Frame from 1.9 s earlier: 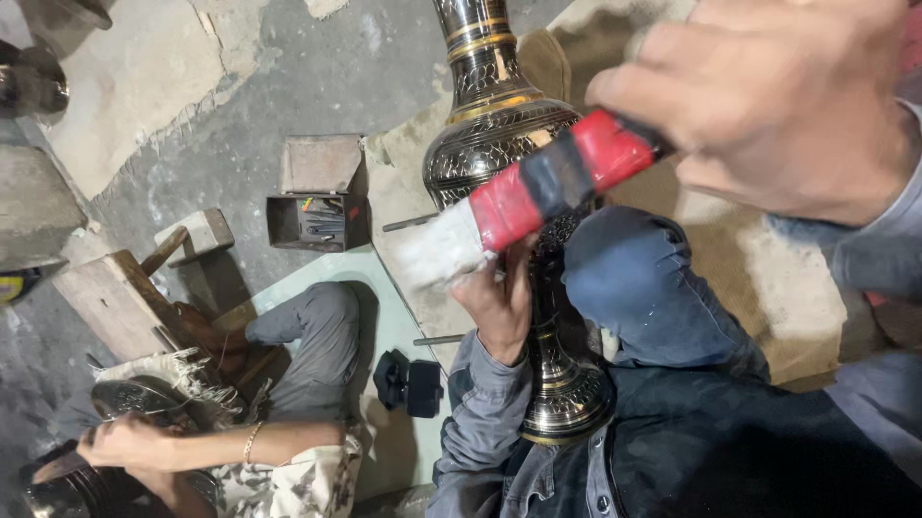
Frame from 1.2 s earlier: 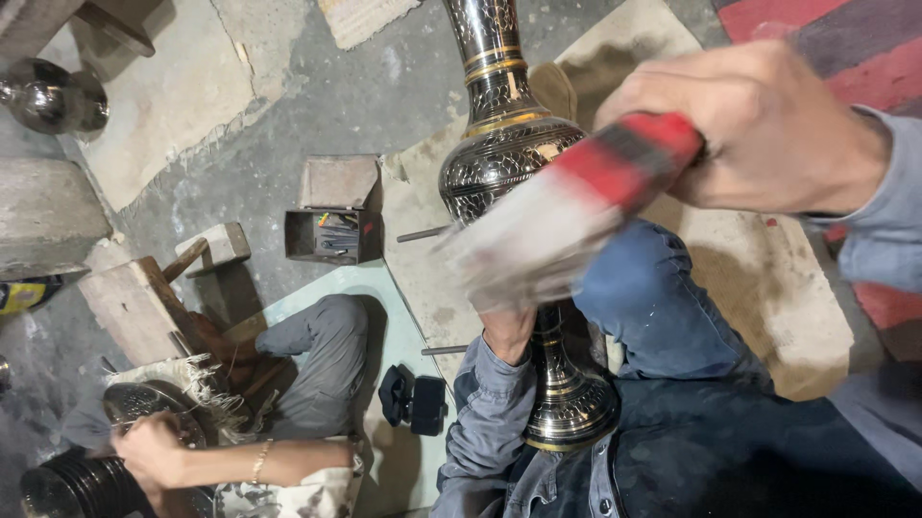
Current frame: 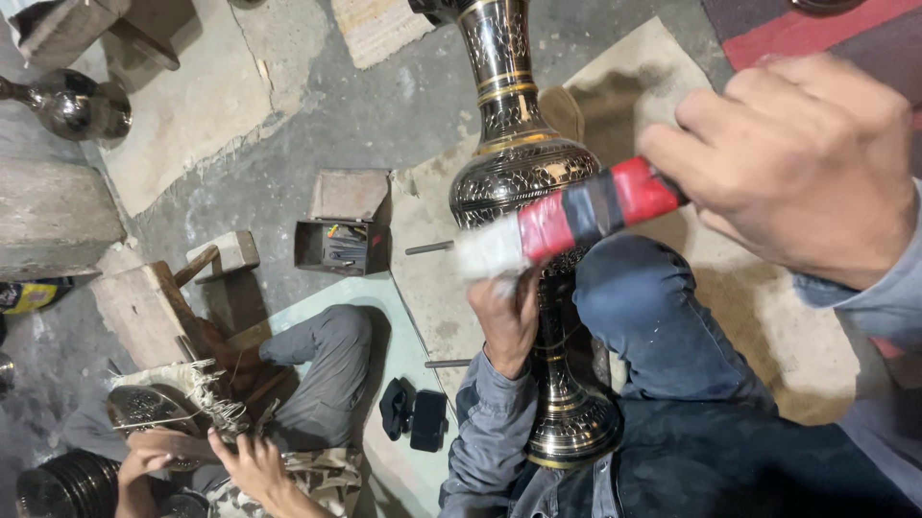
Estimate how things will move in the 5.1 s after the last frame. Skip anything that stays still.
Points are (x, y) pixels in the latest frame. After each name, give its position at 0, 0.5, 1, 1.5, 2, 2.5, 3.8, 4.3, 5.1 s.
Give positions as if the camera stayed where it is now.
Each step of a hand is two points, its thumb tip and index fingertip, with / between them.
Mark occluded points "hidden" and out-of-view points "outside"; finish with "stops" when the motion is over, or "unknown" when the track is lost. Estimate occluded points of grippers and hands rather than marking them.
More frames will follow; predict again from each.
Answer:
wooden striking stick wrapped in red and black tape: (588, 210) (600, 193) (608, 181) (704, 244) (620, 153) (610, 197) (616, 215) (617, 198) (596, 225)
metal engraving chisel with red grip: (506, 288) (497, 276) (487, 263) (476, 252) (515, 264) (517, 283) (526, 286) (519, 278) hidden
left hand: (538, 273)/(532, 267) (531, 278)/(478, 251) (516, 249)/(506, 242) (515, 262)/(487, 236) (542, 259)/(527, 248) (540, 265)/(531, 249) (540, 273)/(536, 257) (536, 264)/(522, 241) (538, 278)/(525, 262)
right hand: (702, 198)/(675, 149) (637, 173)/(623, 141) (680, 171)/(693, 139) (672, 259)/(692, 240) (689, 142)/(677, 103) (668, 183)/(635, 140) (691, 189)/(674, 162) (701, 175)/(677, 149) (646, 182)/(635, 162)

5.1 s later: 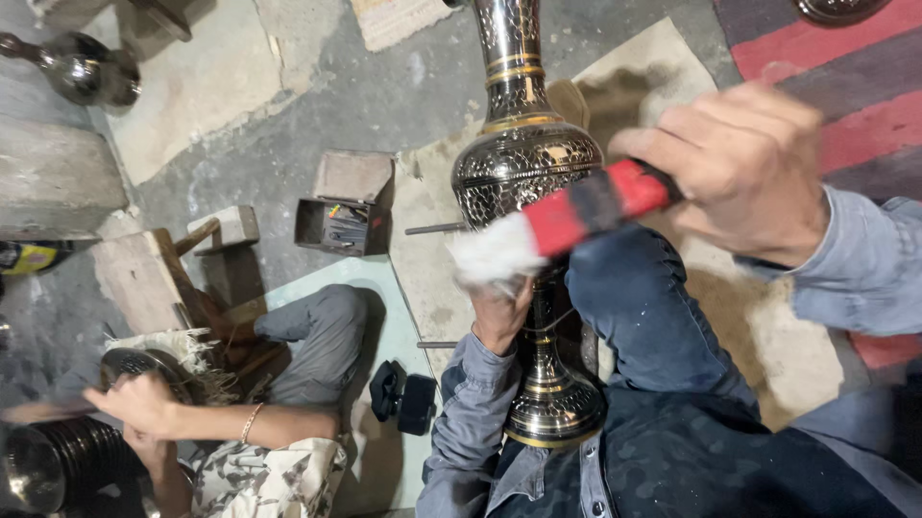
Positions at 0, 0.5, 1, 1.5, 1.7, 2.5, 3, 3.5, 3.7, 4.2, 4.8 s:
wooden striking stick wrapped in red and black tape: (591, 204) (588, 212) (654, 189) (685, 226) (755, 103) (680, 4) outside (665, 25) (673, 17) (667, 38) outside
metal engraving chisel with red grip: hidden hidden (536, 241) (488, 169) (521, 133) (550, 133) (560, 129) (565, 127) (564, 127) (547, 142) (535, 123)
left hand: (533, 264)/(521, 246) (534, 263)/(529, 244) (540, 244)/(543, 240) (518, 179)/(493, 135) (548, 156)/(515, 104) (561, 164)/(542, 110) (563, 165)/(548, 114) (560, 163)/(550, 107) (565, 164)/(551, 107) (566, 163)/(551, 117) (556, 159)/(531, 102)
right hand: (642, 165)/(632, 143) (643, 181)/(634, 153) (691, 185)/(684, 159) (662, 226)/(665, 208) (684, 140)/(720, 109) (681, 58)/outside (675, 48)/(695, 3) (668, 47)/(681, 19) (670, 39)/(683, 2) (694, 32)/outside (682, 4)/outside

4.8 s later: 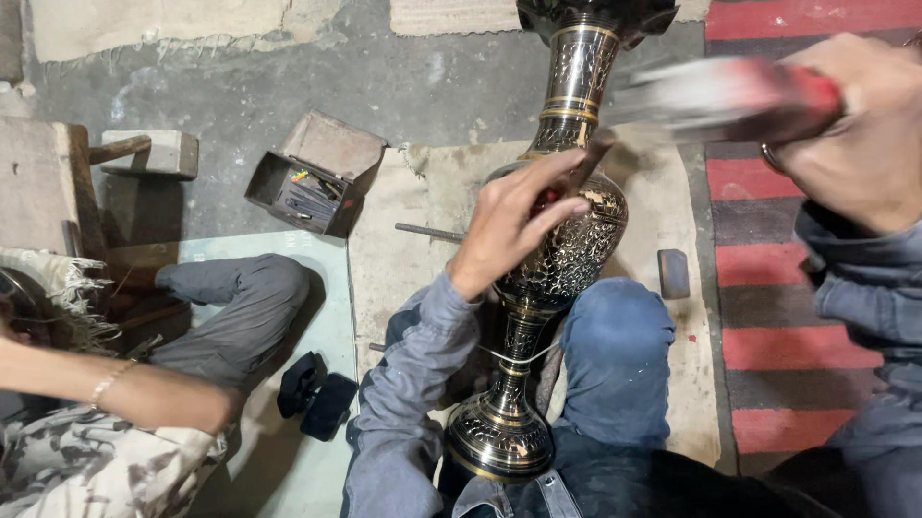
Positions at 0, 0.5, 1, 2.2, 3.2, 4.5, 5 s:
wooden striking stick wrapped in red and black tape: (764, 101) (752, 108) (709, 118) (777, 73) (824, 94) (679, 167) (635, 103)
metal engraving chisel with red grip: (579, 170) (590, 183) (592, 182) (587, 172) (601, 193) (546, 193) (553, 189)
left hand: (586, 208)/(582, 149) (588, 216)/(588, 163) (589, 216)/(592, 168) (587, 207)/(584, 155) (590, 227)/(599, 178) (564, 213)/(552, 165) (567, 213)/(552, 169)
right hand: (736, 117)/(761, 106) (694, 141)/(711, 115) (711, 133)/(734, 109) (755, 120)/(777, 110) (718, 148)/(748, 126) (711, 170)/(718, 145) (705, 109)/(696, 82)

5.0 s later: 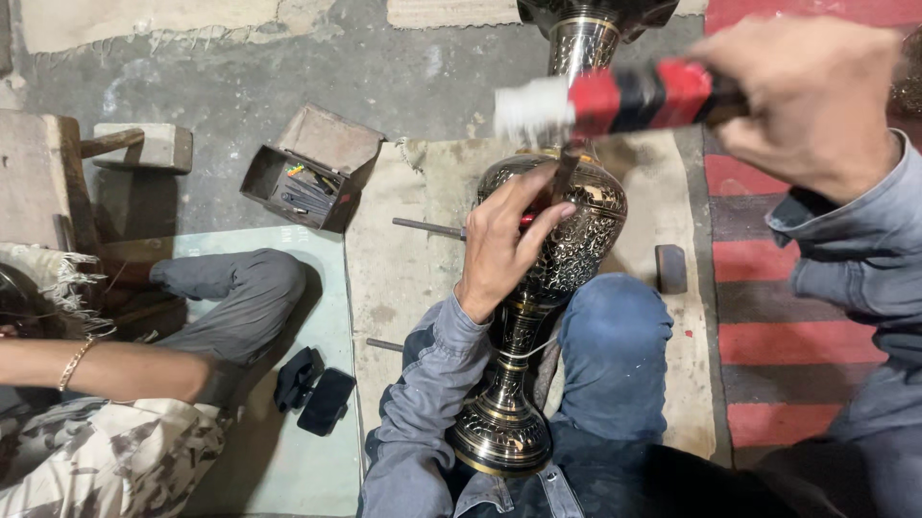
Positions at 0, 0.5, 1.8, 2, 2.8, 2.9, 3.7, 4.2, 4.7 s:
wooden striking stick wrapped in red and black tape: (637, 98) (714, 70) (698, 103) (703, 82) (660, 121) (690, 115) (716, 141) (635, 283) (770, 202)
metal engraving chisel with red grip: (555, 184) (560, 183) (562, 191) (543, 183) (553, 193) (556, 190) (563, 205) (522, 205) (629, 216)
left hand: (568, 208)/(554, 164) (570, 209)/(560, 162) (569, 213)/(565, 165) (561, 202)/(546, 156) (571, 206)/(555, 164) (570, 208)/(557, 166) (566, 223)/(562, 184) (547, 222)/(537, 176) (599, 242)/(633, 197)
right hand: (707, 104)/(698, 77) (683, 100)/(698, 68) (707, 123)/(731, 96) (700, 118)/(719, 78) (706, 136)/(709, 96) (722, 143)/(722, 98) (725, 143)/(737, 117) (624, 318)/(639, 312) (741, 190)/(776, 175)

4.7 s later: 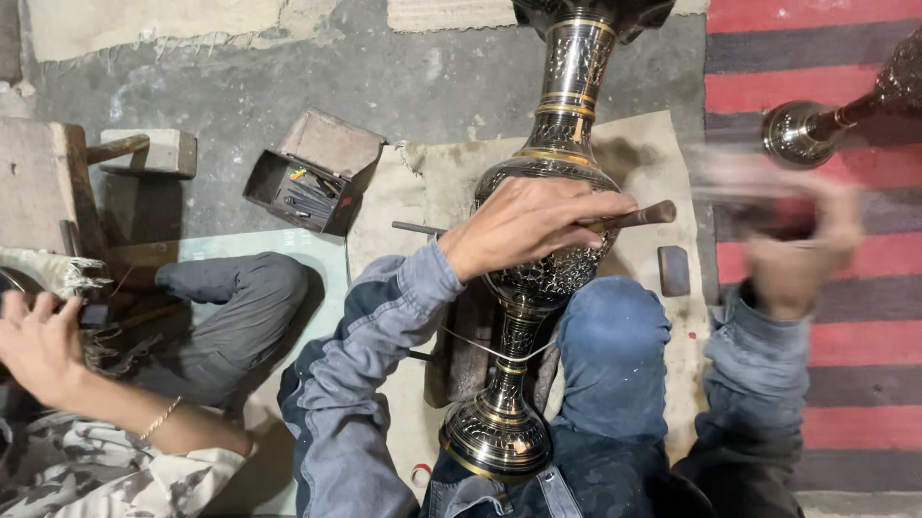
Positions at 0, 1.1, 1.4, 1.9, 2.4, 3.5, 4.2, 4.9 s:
wooden striking stick wrapped in red and black tape: (771, 204) (749, 209) (850, 221) (792, 219) (769, 206) (794, 49) (611, 105) (567, 132)
metal engraving chisel with red grip: (627, 219) (633, 225) (634, 224) (633, 223) (633, 221) (505, 215) (516, 216) (521, 223)
left hand: (597, 245)/(631, 200) (597, 243)/(634, 204) (595, 243)/(635, 204) (594, 242)/(632, 203) (597, 241)/(627, 204) (543, 214)/(509, 177) (549, 221)/(519, 185) (553, 220)/(527, 189)
right hand: (741, 192)/(776, 176) (728, 200)/(741, 191) (728, 200)/(775, 179) (751, 207)/(771, 209) (765, 219)/(783, 214) (673, 109)/(693, 72) (670, 121)/(657, 80) (605, 118)/(621, 92)

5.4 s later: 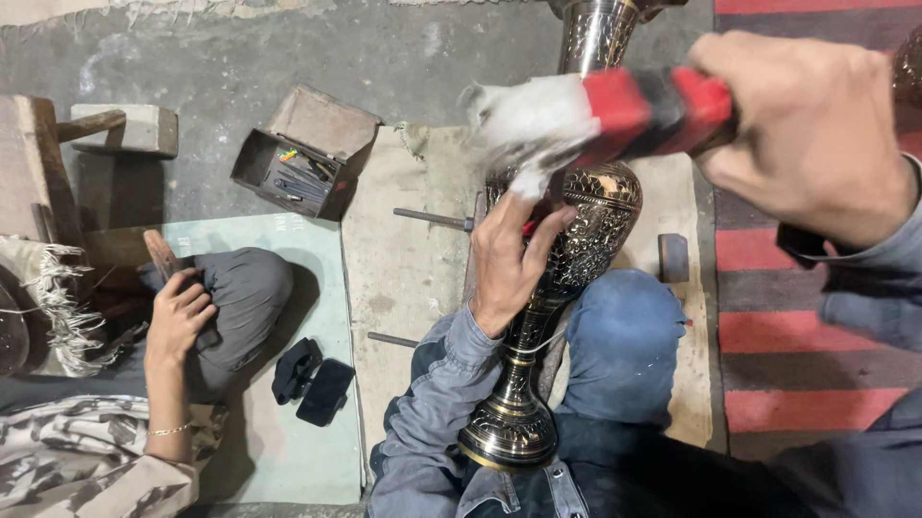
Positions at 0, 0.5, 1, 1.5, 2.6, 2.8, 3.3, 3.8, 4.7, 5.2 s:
wooden striking stick wrapped in red and black tape: (645, 112) (687, 118) (771, 146) (879, 182) (886, 173) (898, 167) (846, 167) (834, 167) (876, 158) (829, 156)
metal engraving chisel with red grip: (530, 219) (514, 200) (575, 149) (632, 171) (637, 184) (636, 181) (636, 180) (635, 164) (636, 183) (642, 187)
left hand: (567, 211)/(550, 193) (549, 195)/(525, 170) (583, 188)/(575, 126) (608, 208)/(637, 153) (605, 213)/(639, 166) (604, 214)/(640, 166) (604, 213)/(641, 168) (608, 200)/(640, 147) (605, 216)/(638, 166) (606, 221)/(644, 171)
right hand: (710, 135)/(712, 93) (776, 147)/(792, 122) (653, 261)/(693, 223) (806, 154)/(852, 117) (769, 161)/(804, 151) (777, 164)/(811, 151) (812, 166)/(826, 162) (800, 160)/(819, 152) (744, 143)/(764, 124) (758, 160)/(803, 131)

